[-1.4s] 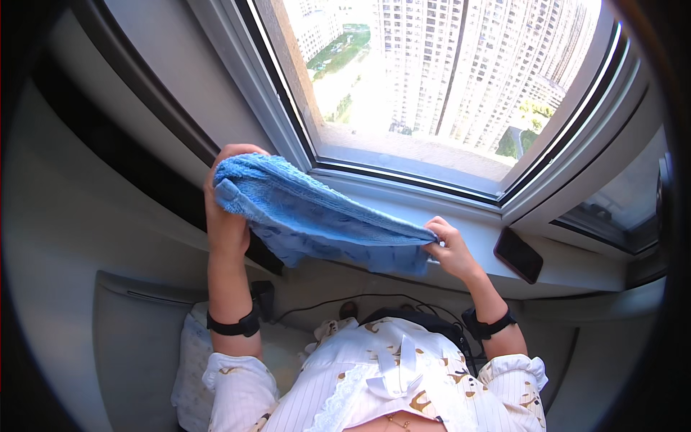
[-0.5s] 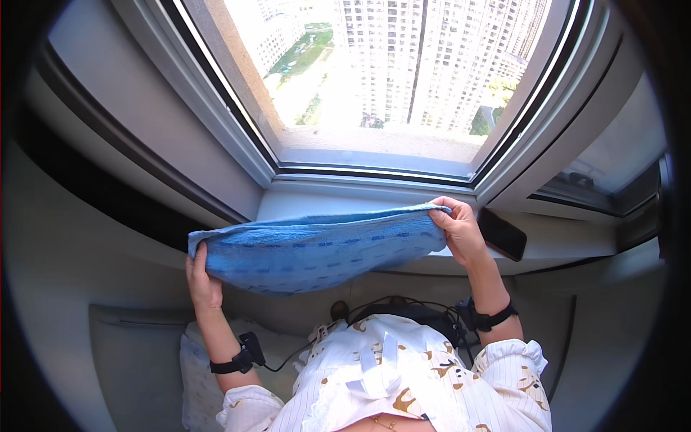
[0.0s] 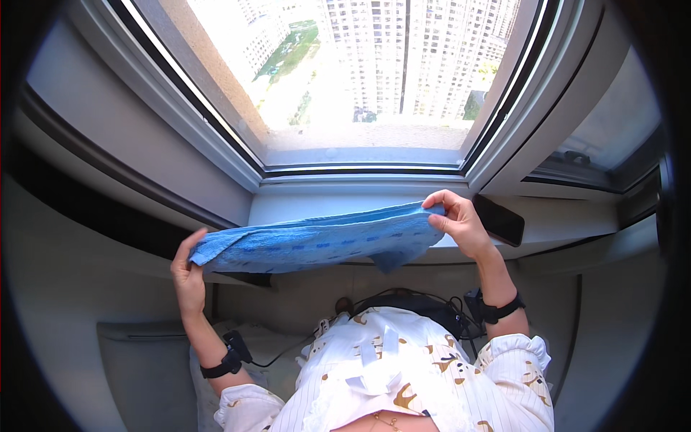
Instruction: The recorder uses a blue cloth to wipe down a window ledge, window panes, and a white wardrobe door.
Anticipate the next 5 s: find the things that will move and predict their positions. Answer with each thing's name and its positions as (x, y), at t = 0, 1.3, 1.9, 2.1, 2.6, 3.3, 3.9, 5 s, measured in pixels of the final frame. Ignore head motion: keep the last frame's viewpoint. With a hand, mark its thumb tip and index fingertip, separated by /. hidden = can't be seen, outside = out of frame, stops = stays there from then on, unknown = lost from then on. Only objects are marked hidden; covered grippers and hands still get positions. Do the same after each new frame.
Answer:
blue cloth: (322, 240) (345, 251) (335, 261) (341, 261) (356, 283) (415, 270) (381, 251) (341, 322)
left hand: (204, 249)/(194, 223) (219, 281)/(214, 277) (206, 276)/(199, 275) (250, 274)/(236, 271) (352, 284)/(352, 271) (333, 285)/(333, 277) (267, 274)/(257, 271) (331, 254)/(339, 210)
right hand: (427, 215)/(427, 203) (481, 196)/(492, 197) (479, 201)/(489, 201) (458, 232)/(462, 220) (363, 286)/(361, 271) (482, 268)/(492, 247) (532, 188)/(530, 188) (357, 259)/(363, 216)

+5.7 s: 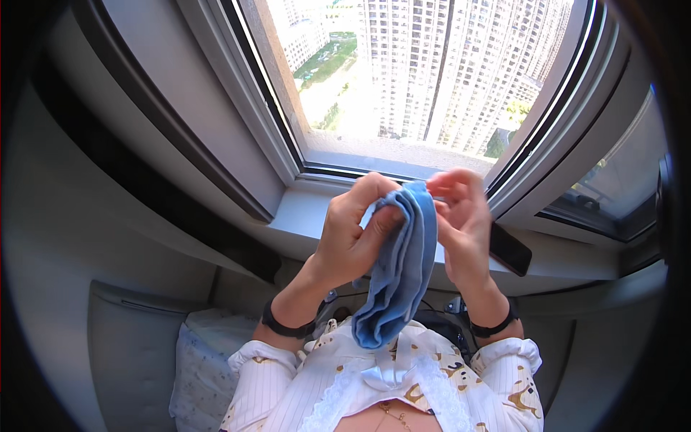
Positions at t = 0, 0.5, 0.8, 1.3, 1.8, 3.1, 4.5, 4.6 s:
blue cloth: (397, 265) (366, 216) (347, 180) (354, 275) (368, 222) (404, 240) (346, 224) (338, 223)
left hand: (404, 206)/(401, 203) (316, 175)/(306, 174) (227, 146)/(279, 136) (318, 257)/(324, 250) (360, 256)/(360, 253) (386, 243)/(374, 236) (310, 222)/(300, 215) (301, 221)/(291, 211)
right hand: (424, 223)/(440, 178) (432, 253)/(446, 241) (453, 254)/(440, 181) (401, 253)/(390, 249) (425, 235)/(421, 231) (442, 244)/(451, 222) (327, 256)/(327, 215) (319, 254)/(318, 213)

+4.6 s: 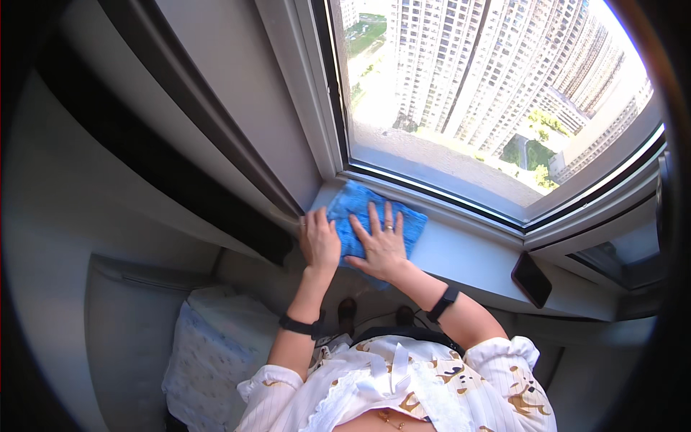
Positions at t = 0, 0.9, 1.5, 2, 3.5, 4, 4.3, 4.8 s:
blue cloth: (374, 227) (420, 247) (413, 247) (414, 250) (434, 256) (294, 206) (248, 182) (256, 186)
left hand: (334, 219)/(325, 207) (436, 254)/(419, 227) (436, 255)/(415, 217) (426, 287)/(434, 242) (446, 285)/(456, 256) (303, 214)/(301, 192) (253, 184)/(250, 165) (273, 190)/(266, 171)
right hand: (349, 256)/(354, 212) (426, 280)/(431, 247) (513, 291)/(543, 264) (516, 295)/(537, 264) (487, 278)/(500, 255) (456, 260)/(467, 241) (466, 265)/(478, 246) (470, 264)/(481, 246)

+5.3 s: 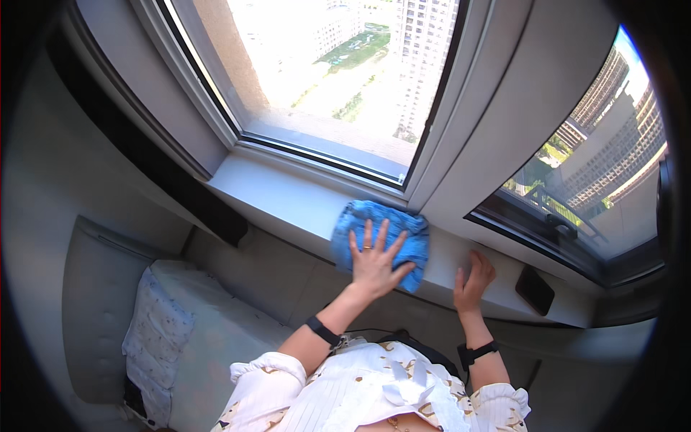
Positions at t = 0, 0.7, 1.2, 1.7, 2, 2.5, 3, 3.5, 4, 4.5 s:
blue cloth: (380, 243) (401, 250) (275, 198) (262, 194) (334, 225) (455, 276) (370, 238) (438, 259) (574, 21) (463, 179)
left hand: (411, 262)/(405, 231) (299, 277)/(295, 259) (263, 281)/(258, 266) (251, 270)/(247, 255) (277, 261)/(274, 246) (311, 264)/(309, 249) (298, 281)/(294, 265) (320, 272)/(317, 256) (314, 227)/(313, 211) (315, 209)/(315, 196)
right hand: (459, 268)/(472, 250) (400, 283)/(385, 250) (268, 223)/(258, 188) (262, 219)/(244, 189) (335, 257)/(317, 223) (451, 299)/(451, 273) (370, 250)/(359, 233) (458, 270)/(465, 252) unknown

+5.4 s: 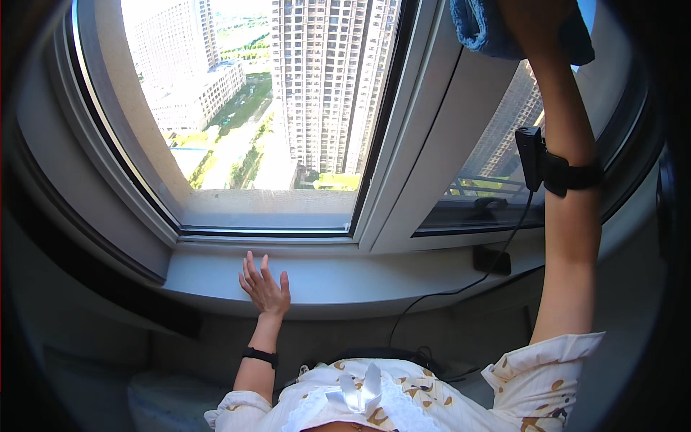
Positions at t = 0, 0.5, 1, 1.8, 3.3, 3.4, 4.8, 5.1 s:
blue cloth: (426, 157) (457, 103) (394, 245) (406, 241) (353, 289) (331, 294) (312, 76) (328, 11)
left hand: (279, 270)/(261, 255) (272, 272)/(255, 258) (265, 275)/(248, 263) (278, 273)/(258, 260) (324, 280)/(330, 273) (314, 286)/(317, 278) (362, 117)/(339, 66) (400, 46)/(349, 31)

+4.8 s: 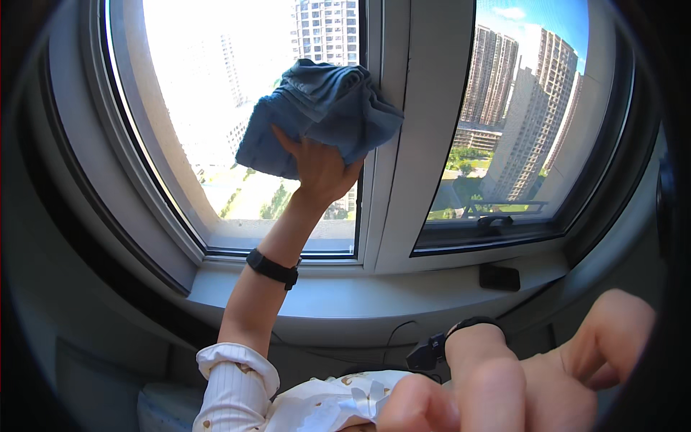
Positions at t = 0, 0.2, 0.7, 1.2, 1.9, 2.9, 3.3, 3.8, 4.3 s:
blue cloth: (318, 117) (325, 61) (284, 23) (332, 112) (314, 164) (330, 238) (205, 227) (250, 239) (159, 165)
left hand: (363, 149)/(338, 107) (386, 84)/(346, 75) outside (374, 142)/(351, 97) (336, 186)/(325, 152) (353, 241)/(333, 221) (205, 218)/(213, 212) (248, 226)/(244, 224) (189, 151)/(166, 148)

